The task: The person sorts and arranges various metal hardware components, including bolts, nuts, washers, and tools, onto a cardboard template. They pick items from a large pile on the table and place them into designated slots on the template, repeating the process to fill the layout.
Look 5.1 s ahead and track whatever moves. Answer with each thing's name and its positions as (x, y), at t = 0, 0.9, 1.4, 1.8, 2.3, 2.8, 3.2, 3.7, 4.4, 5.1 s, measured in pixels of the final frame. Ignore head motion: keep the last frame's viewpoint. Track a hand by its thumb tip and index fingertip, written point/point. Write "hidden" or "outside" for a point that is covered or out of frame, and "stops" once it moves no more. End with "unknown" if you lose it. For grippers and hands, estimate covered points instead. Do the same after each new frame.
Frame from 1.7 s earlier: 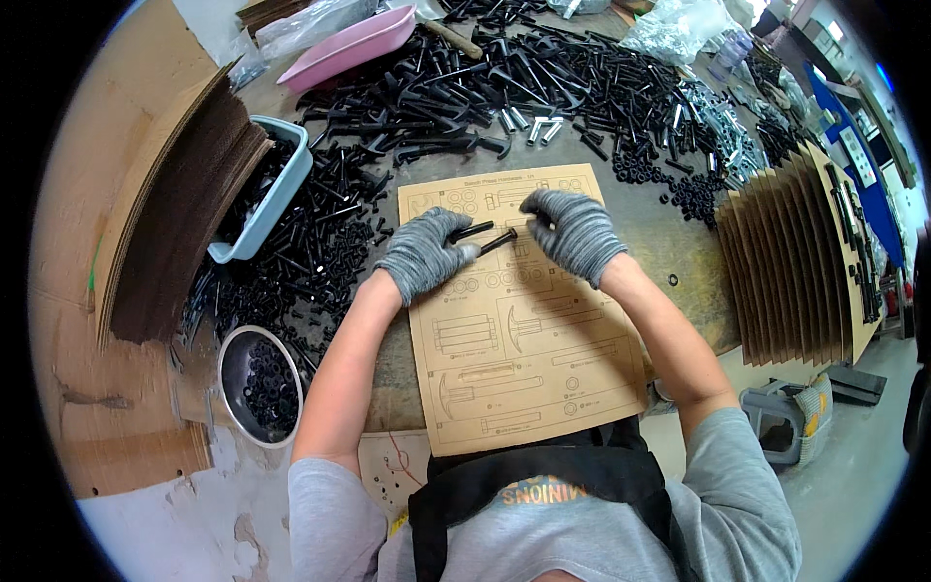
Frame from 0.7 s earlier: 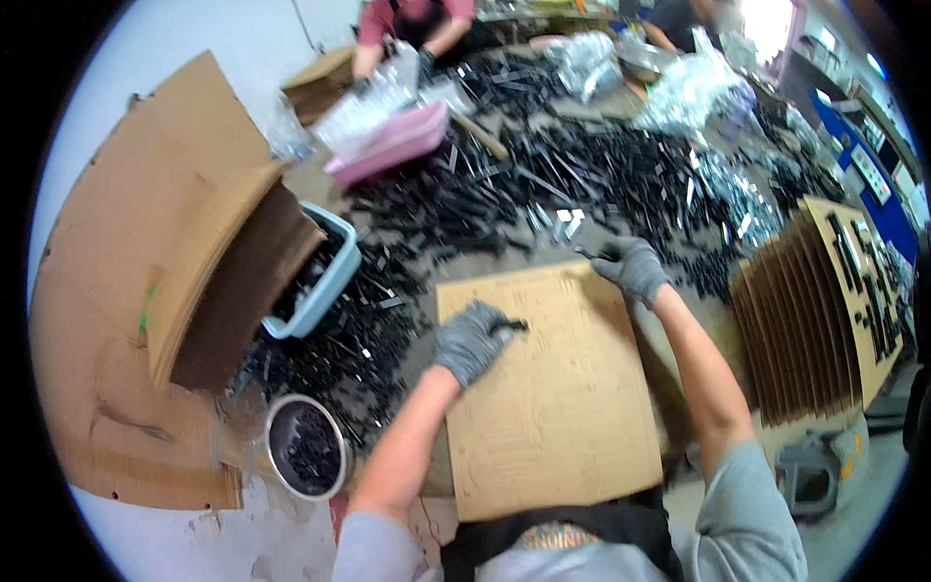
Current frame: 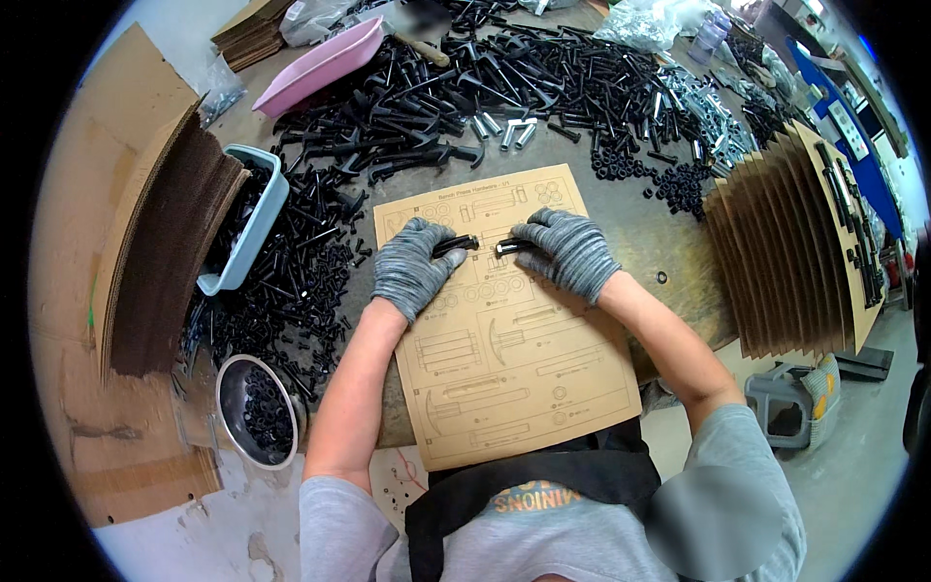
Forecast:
pair of long black bolts: (516, 246) (502, 234) stops
bunch of short black screws: hidden hidden hidden hidden hidden (518, 319) (518, 319) (518, 319) (518, 319) (501, 261)
left hand: (459, 256)/(448, 239) (424, 267)/(404, 241) (352, 297)/(332, 284) (326, 277)/(321, 278) (524, 295)/(515, 286) (475, 301)/(469, 291) (504, 271)/(496, 259) (500, 278)/(489, 269) (492, 295)/(483, 285) (500, 274)/(494, 248)
right hand: (524, 256)/(521, 234) (533, 230)/(527, 203) (575, 242)/(576, 224) (624, 261)/(623, 250) (575, 280)/(571, 266) (562, 345)/(561, 333) (530, 255)/(530, 254) (510, 250)/(512, 248) (522, 277)/(529, 277) (514, 257)/(513, 250)

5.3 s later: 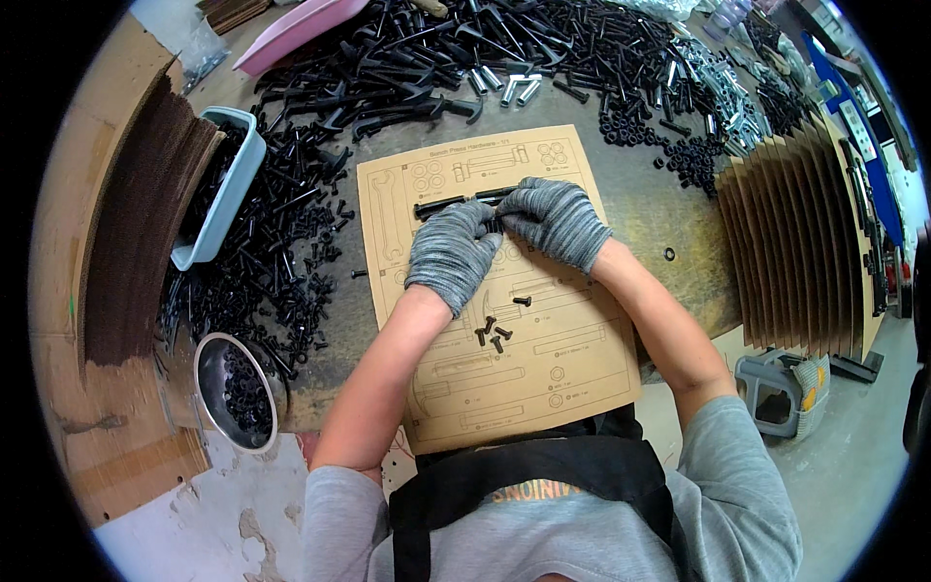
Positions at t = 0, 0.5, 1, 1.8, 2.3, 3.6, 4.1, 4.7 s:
bunch of short black screws: (493, 333) (493, 333) (493, 333) (504, 324) hidden (436, 238) stops
left hand: (496, 236)/(490, 214) (496, 235)/(491, 215) (476, 343)/(474, 324) (497, 319)/(488, 308) (430, 300)/(423, 296) (436, 279)/(424, 270) (435, 255)/(420, 234) (443, 249)/(438, 229)
right hand: (508, 221)/(505, 211) (507, 221)/(508, 210) (523, 308)/(528, 296) (540, 291)/(539, 284) (526, 252)/(521, 244) (495, 258)/(492, 246) (454, 227)/(444, 213) (458, 231)/(452, 221)

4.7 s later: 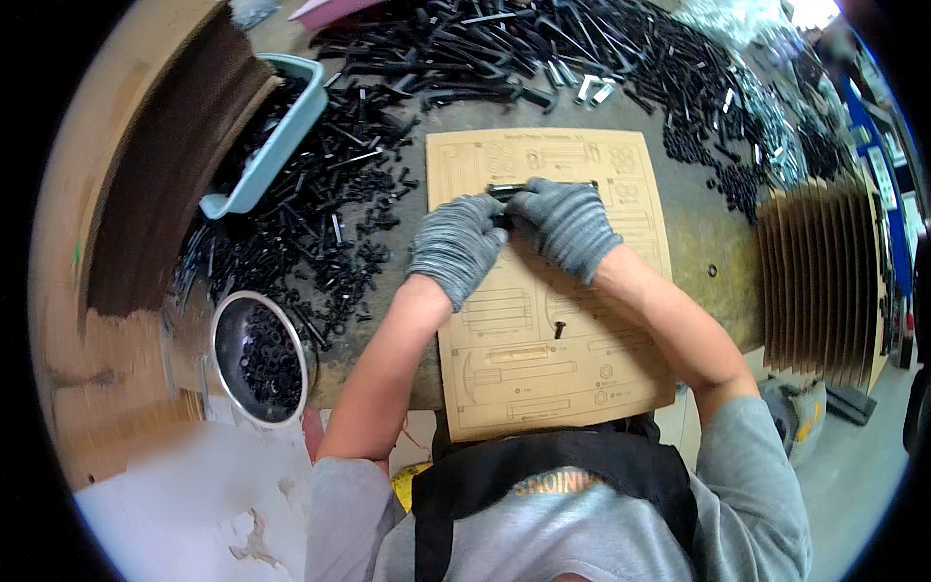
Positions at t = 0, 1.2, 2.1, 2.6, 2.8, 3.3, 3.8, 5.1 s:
long black hex bolt: hidden hidden (586, 221) (627, 217) stops
left hand: (507, 234)/(502, 213) (323, 250)/(308, 238) (551, 235)/(537, 222) (604, 226)/(601, 206) (602, 227)/(596, 213) (372, 352)/(358, 331) (343, 320)/(313, 322) (508, 418)/(500, 397)
right hand: (524, 218)/(518, 207) (348, 228)/(364, 217) (645, 242)/(647, 229) (648, 236)/(654, 222) (642, 230)/(646, 219) (431, 273)/(430, 262) (314, 246)/(328, 230) (559, 411)/(561, 394)

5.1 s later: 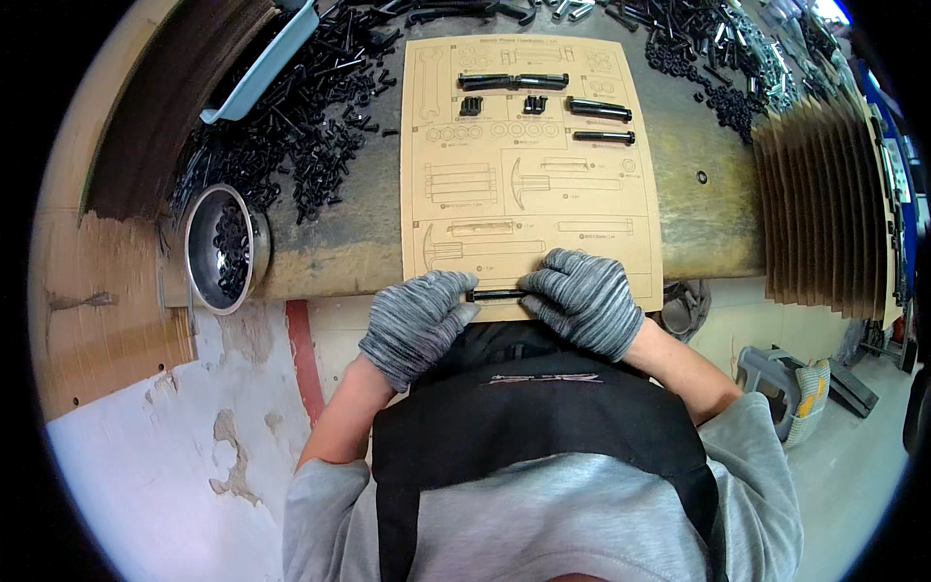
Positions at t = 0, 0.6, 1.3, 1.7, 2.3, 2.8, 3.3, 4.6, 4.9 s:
silver metal sleeve: hidden hidden hidden (588, 71) (564, 173) stops
left hand: (472, 313)/(464, 290) (537, 190)/(531, 170) (564, 12)/(548, 12) (585, 81)/(563, 77) (549, 168)/(545, 152) outside outside outside outside
right hand: (527, 306)/(530, 289) (628, 153)/(631, 131) (652, 128)/(651, 128) (655, 127)/(654, 127) (648, 134)/(647, 134) (654, 138)/(653, 138) (650, 141)/(649, 141) (655, 142)/(656, 141) (655, 137)/(657, 138)

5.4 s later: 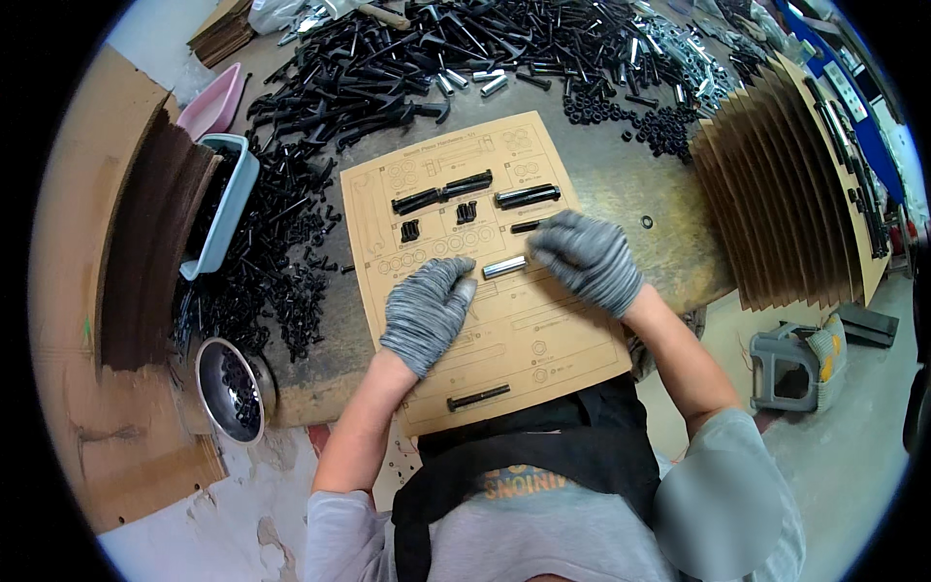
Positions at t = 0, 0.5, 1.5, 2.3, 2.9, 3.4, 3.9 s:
black T-handle pin: hidden hidden (540, 214) (501, 303) (501, 303) (509, 293) (510, 297)
black T-handle pin: hidden hidden (277, 165) (426, 354) (446, 360) stops
left hand: (469, 280)/(464, 263) (419, 173)/(412, 153) (312, 160)/(307, 156) (435, 379)/(441, 373) (427, 392)/(412, 359) (253, 372)/(244, 353) (220, 416)/(219, 420)
right hand: (538, 255)/(537, 238) (498, 168)/(496, 156) (527, 235)/(520, 220) (473, 353)/(460, 331) (496, 350)/(494, 333) (568, 281)/(557, 266) (557, 296)/(549, 291)

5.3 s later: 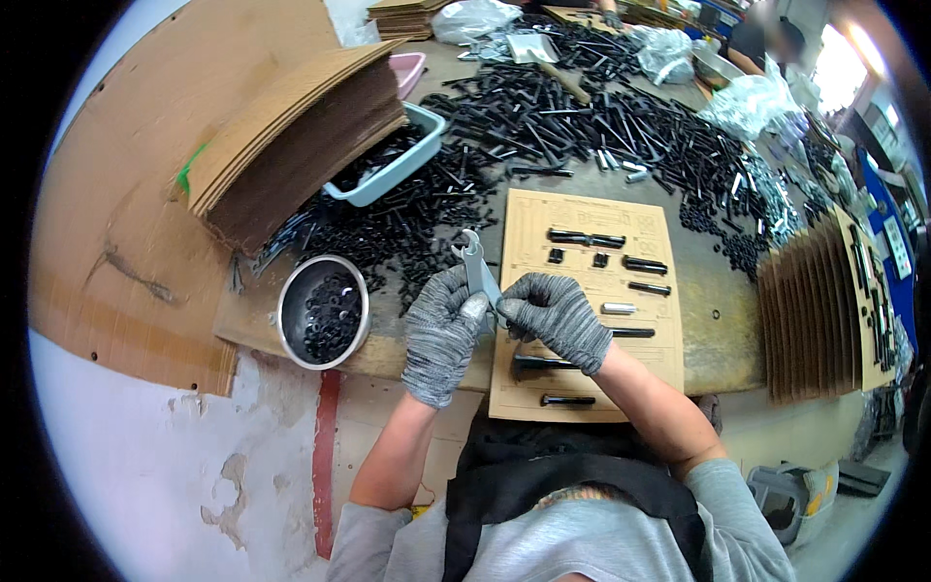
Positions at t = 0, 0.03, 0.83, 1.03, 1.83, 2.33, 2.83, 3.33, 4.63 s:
flat silver wrench: (480, 274) (489, 273) (565, 320) (557, 306) (575, 298) (541, 238) (529, 233) stops
left hand: (476, 298)/(469, 271) (485, 298)/(478, 271) (563, 298)/(571, 288) (552, 295)/(566, 282) (553, 302)/(564, 310) (523, 252)/(524, 250) (533, 268)/(512, 262) (525, 260)/(510, 250) (580, 351)/(578, 318)
right hand: (500, 307)/(501, 306) (511, 305)/(510, 305) (578, 298)/(573, 287) (570, 272)/(580, 239) (592, 312)/(585, 282) (550, 210)/(543, 203) (528, 212)/(522, 207) (613, 196)/(608, 185) (643, 339)/(641, 327)

